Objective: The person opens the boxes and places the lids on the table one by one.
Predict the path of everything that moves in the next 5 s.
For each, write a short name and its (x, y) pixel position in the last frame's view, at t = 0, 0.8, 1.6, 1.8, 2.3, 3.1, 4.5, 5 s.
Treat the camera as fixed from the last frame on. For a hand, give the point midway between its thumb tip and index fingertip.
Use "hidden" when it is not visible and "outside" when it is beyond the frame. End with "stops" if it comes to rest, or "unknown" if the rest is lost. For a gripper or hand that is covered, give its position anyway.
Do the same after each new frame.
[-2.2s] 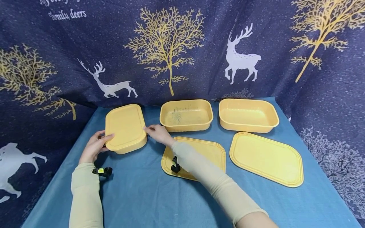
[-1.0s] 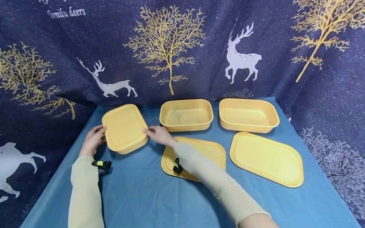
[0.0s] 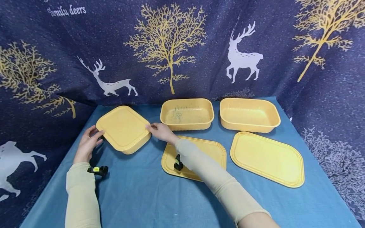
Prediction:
yellow plastic box: (125, 136) (123, 135) (123, 134) (122, 134) (122, 133) (121, 131) (124, 123) (125, 123)
yellow plastic lid: (123, 128) (121, 127) (121, 127) (121, 127) (121, 126) (120, 125) (124, 117) (124, 116)
right hand: (146, 127) (144, 127) (144, 129) (145, 127) (146, 122) (141, 130) (145, 118) (146, 117)

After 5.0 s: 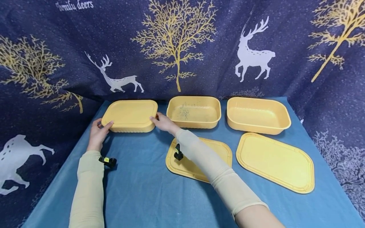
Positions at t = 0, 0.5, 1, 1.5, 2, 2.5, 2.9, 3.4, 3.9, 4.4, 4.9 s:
left hand: (104, 120) (103, 119) (103, 119) (103, 119) (117, 115) (128, 123) (128, 124) (128, 124) (127, 124) (126, 122) (129, 120)
right hand: (151, 114) (147, 119) (149, 121) stops

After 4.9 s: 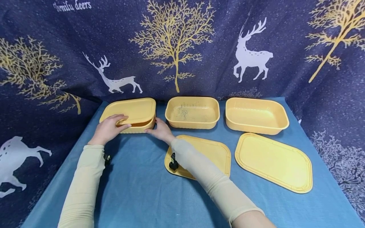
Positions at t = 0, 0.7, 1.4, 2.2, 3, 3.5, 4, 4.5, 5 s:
yellow plastic lid: (128, 111) (128, 110) (128, 108) (128, 107) (127, 105) (130, 106) (129, 106) (123, 102) (109, 101)
left hand: (127, 121) (128, 119) (130, 117) (129, 113) (125, 111) (121, 107) (120, 105) (111, 99) (92, 95)

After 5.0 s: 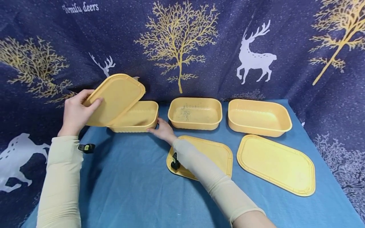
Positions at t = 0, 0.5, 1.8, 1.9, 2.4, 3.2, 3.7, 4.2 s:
yellow plastic box: (132, 118) (136, 119) (132, 114) (132, 114) (131, 113) (131, 110) (130, 112) hidden
yellow plastic lid: (113, 101) (105, 111) (109, 145) (110, 147) (112, 148) (118, 150) (120, 155) hidden
left hand: (98, 95) (89, 104) (97, 135) (98, 137) (100, 139) (108, 141) (109, 147) unknown

